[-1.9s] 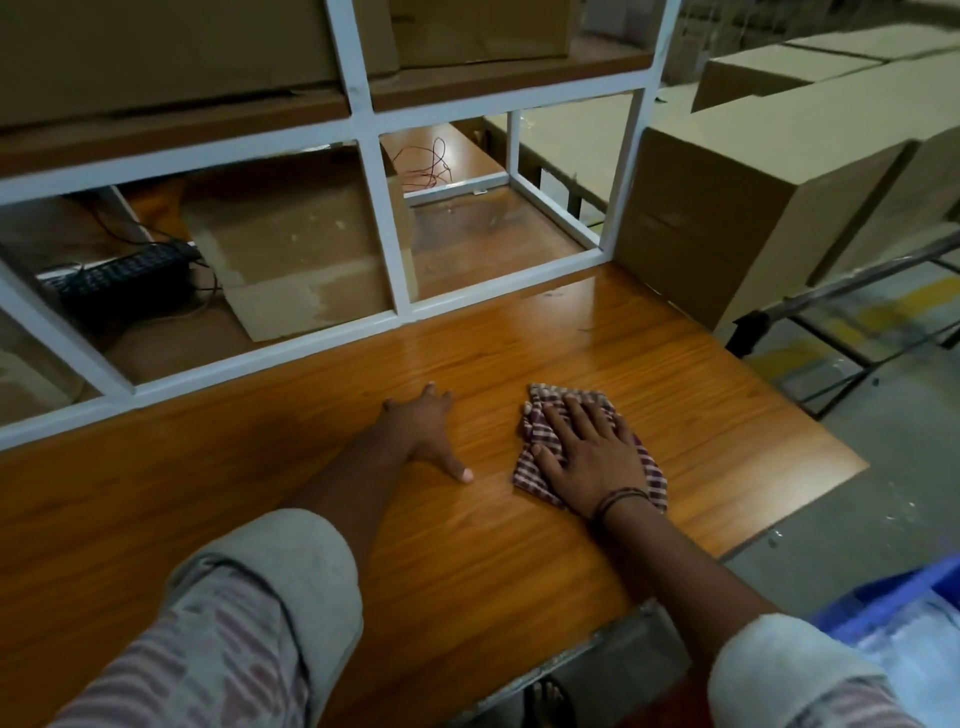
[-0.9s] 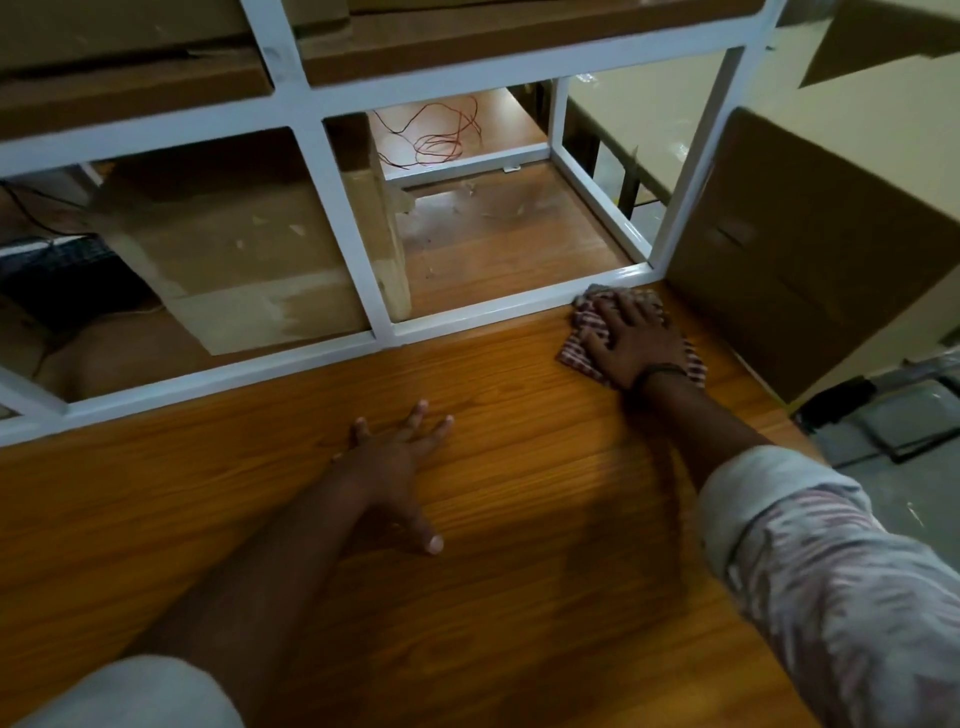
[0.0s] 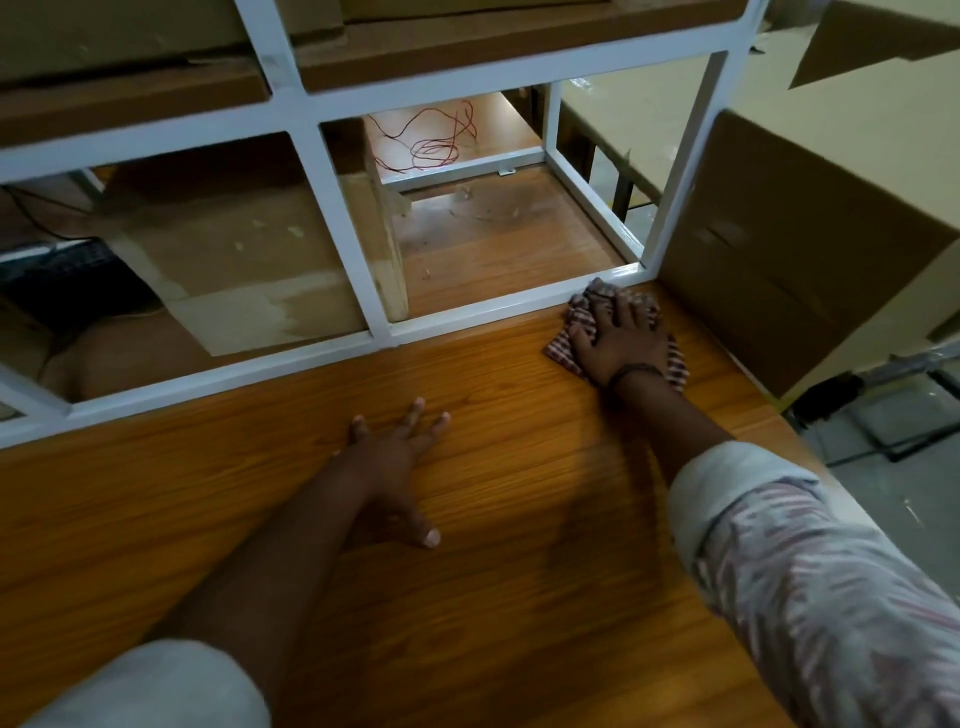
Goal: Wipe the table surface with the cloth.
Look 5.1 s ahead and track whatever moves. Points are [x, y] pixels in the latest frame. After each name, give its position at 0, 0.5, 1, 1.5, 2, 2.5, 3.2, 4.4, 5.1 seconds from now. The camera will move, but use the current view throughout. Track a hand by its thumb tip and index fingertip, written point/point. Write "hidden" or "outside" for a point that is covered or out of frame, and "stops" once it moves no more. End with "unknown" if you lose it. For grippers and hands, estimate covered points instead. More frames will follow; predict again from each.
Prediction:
red and white checkered cloth: [617, 336] [633, 407] [604, 651] [682, 654] [778, 567] [667, 356] [699, 384] [736, 584] [634, 463]
left hand: [434, 544]/[448, 416] [434, 546]/[447, 418] [434, 543]/[443, 416] [468, 562]/[494, 436] [561, 517]/[583, 405] [557, 506]/[585, 397] [557, 509]/[586, 396] [562, 514]/[569, 408] [404, 524]/[402, 416]
right hand: [573, 326]/[596, 300] [583, 406]/[593, 366] [548, 661]/[545, 573] [608, 630]/[635, 557] [714, 534]/[744, 481] [622, 342]/[645, 310] [653, 366]/[676, 334] [679, 565]/[697, 504] [581, 460]/[596, 410]

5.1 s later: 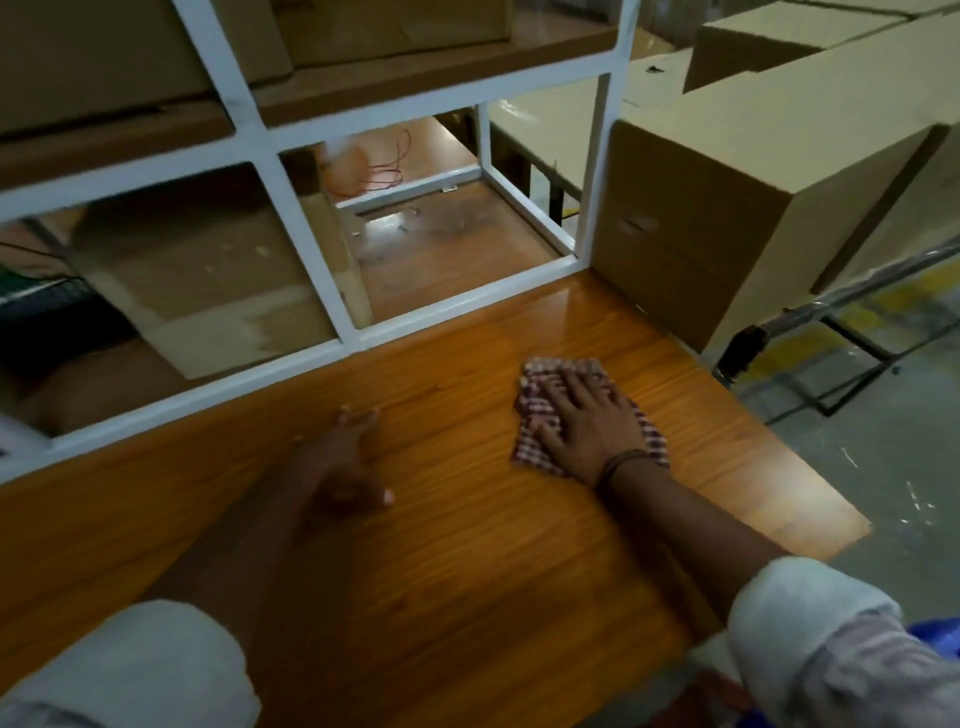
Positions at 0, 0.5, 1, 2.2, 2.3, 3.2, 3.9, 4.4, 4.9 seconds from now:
red and white checkered cloth: [583, 419] [456, 384] [459, 355] [267, 452] [326, 420] [350, 587] outside [289, 471] [186, 479]
left hand: [389, 499]/[377, 408] [388, 496]/[373, 407] [386, 497]/[372, 407] [171, 569]/[180, 462] [171, 569]/[180, 462] [150, 620]/[182, 489] [92, 709]/[147, 551] outside/[9, 582] outside/[4, 578]
right hand: [538, 421]/[548, 380] [421, 400]/[414, 364] [416, 350]/[447, 322] [210, 468]/[230, 422] [276, 427]/[301, 386] [287, 597]/[330, 526] outside [226, 478]/[271, 429] [121, 506]/[149, 453]

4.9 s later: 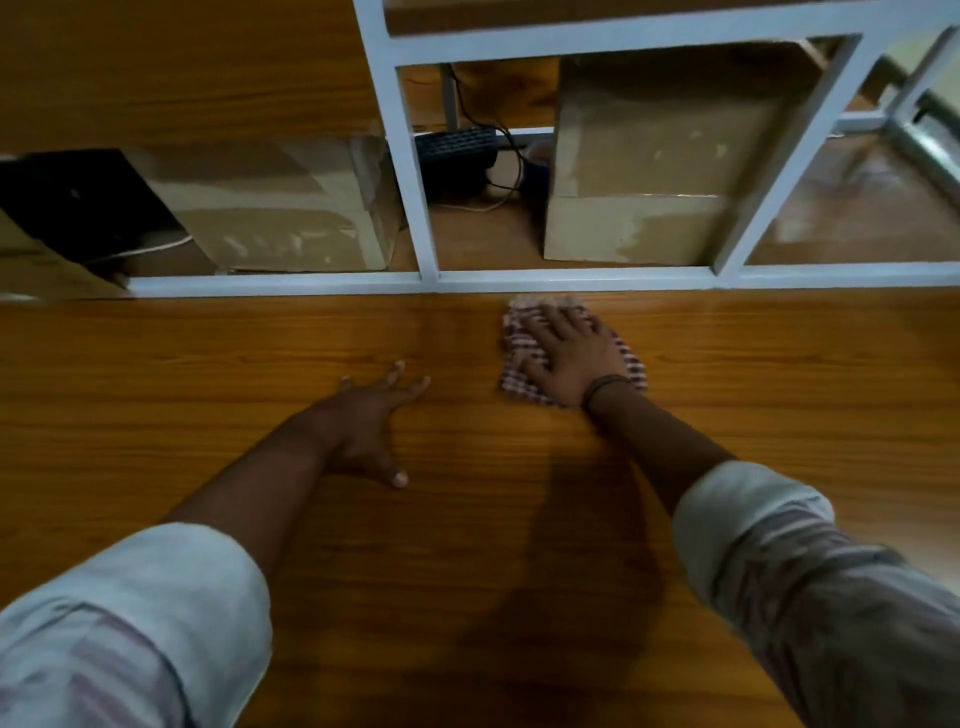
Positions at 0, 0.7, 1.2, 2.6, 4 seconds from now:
red and white checkered cloth: [567, 353] [550, 435] [509, 603] [308, 343] [280, 442]
left hand: [407, 480]/[430, 374] [397, 495]/[419, 384] [218, 576]/[282, 440] [190, 468]/[239, 370] [92, 499]/[150, 390]
right hand: [522, 354]/[532, 316] [497, 437]/[521, 388] [445, 580]/[497, 518] [259, 339]/[292, 307] [227, 441]/[277, 398]

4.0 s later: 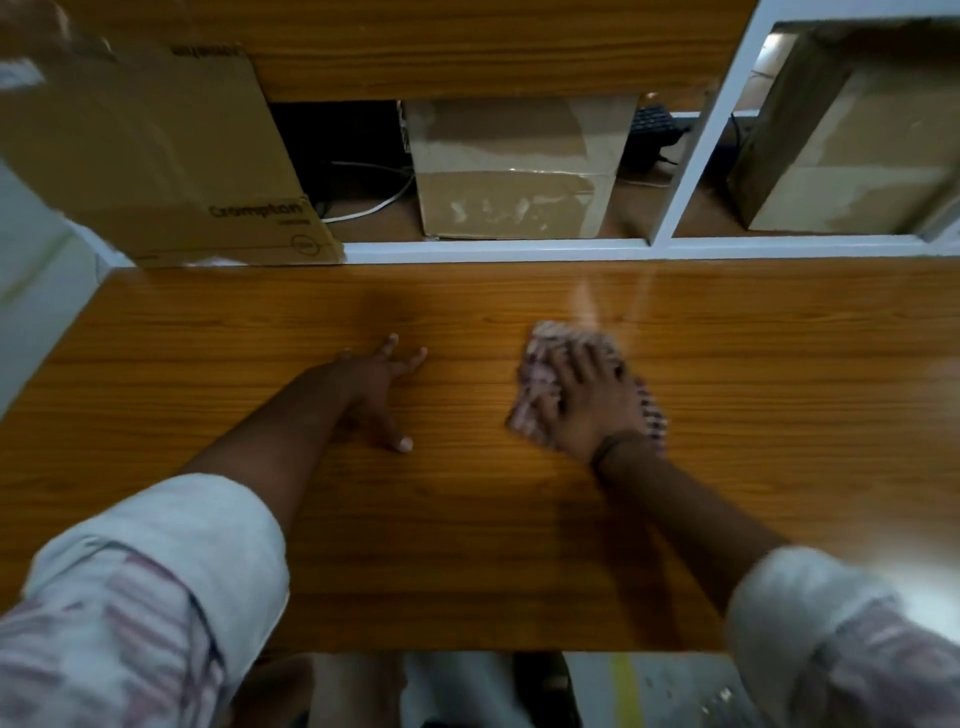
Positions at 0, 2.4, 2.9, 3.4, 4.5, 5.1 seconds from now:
red and white checkered cloth: [585, 392] [307, 329] [242, 443] [143, 304] [137, 498] [27, 441]
left hand: [408, 450]/[423, 347] [225, 480]/[234, 374] [93, 524]/[84, 424] [99, 522]/[93, 422] outside outside
right hand: [543, 390]/[559, 352] [258, 351]/[259, 312] [188, 480]/[182, 431] [94, 325]/[105, 288] [67, 541]/[87, 480] outside

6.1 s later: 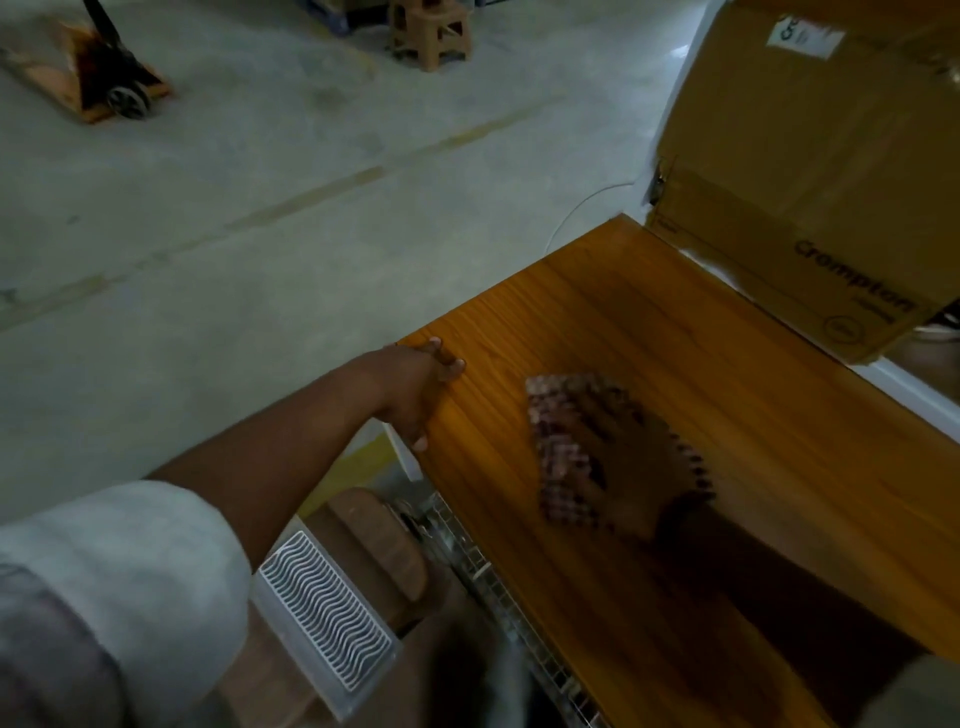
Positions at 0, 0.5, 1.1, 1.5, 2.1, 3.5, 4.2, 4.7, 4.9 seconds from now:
red and white checkered cloth: [610, 455] [556, 499] [602, 342] [488, 366] [345, 497] [450, 648] [406, 646] [273, 627] [277, 641]
left hand: [419, 449]/[462, 354] [422, 449]/[462, 354] [421, 446]/[449, 358] [358, 420]/[365, 409] [260, 533]/[263, 532] [334, 664]/[338, 652] [336, 638]/[342, 618] [237, 625]/[256, 584] [259, 634]/[278, 599]
right hand: [564, 462]/[562, 405] [507, 502]/[514, 441] [566, 321]/[600, 298] [456, 354]/[486, 314] [347, 474]/[351, 428] [433, 667]/[433, 645] [420, 614]/[438, 585] [311, 582]/[318, 559] [344, 609]/[340, 602]

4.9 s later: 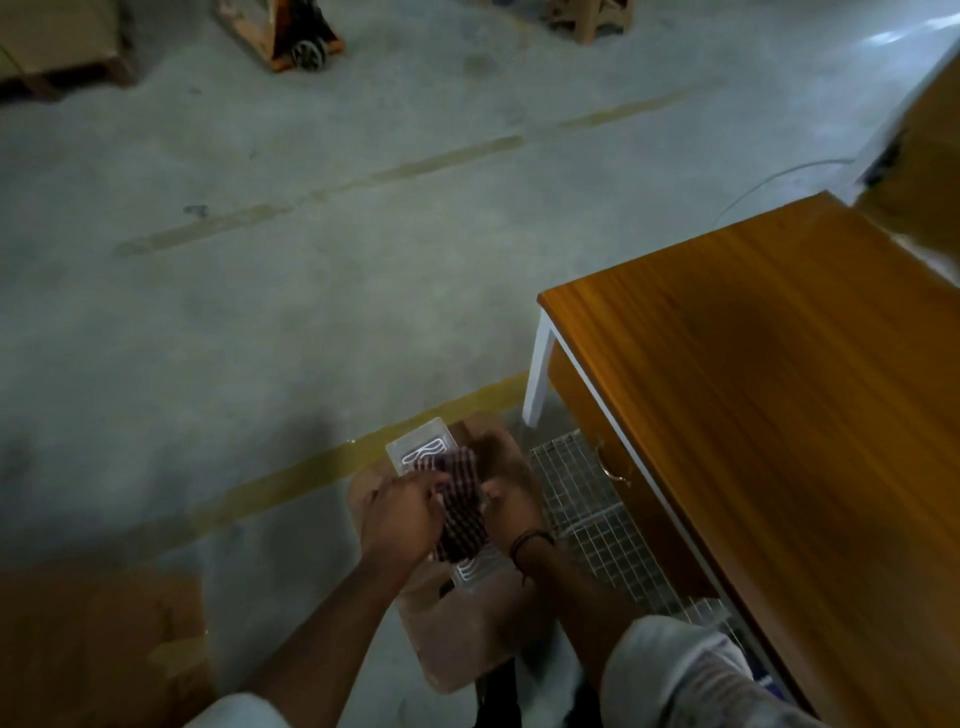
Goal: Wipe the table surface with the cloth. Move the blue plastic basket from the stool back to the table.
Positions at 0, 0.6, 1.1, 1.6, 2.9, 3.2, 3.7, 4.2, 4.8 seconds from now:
red and white checkered cloth: [451, 504] [496, 558] hidden hidden hidden hidden hidden hidden hidden
left hand: [433, 497]/[447, 475] [589, 370]/[615, 352] outside unknown
right hand: [490, 503]/[484, 499] [641, 420]/[630, 402] outside unknown

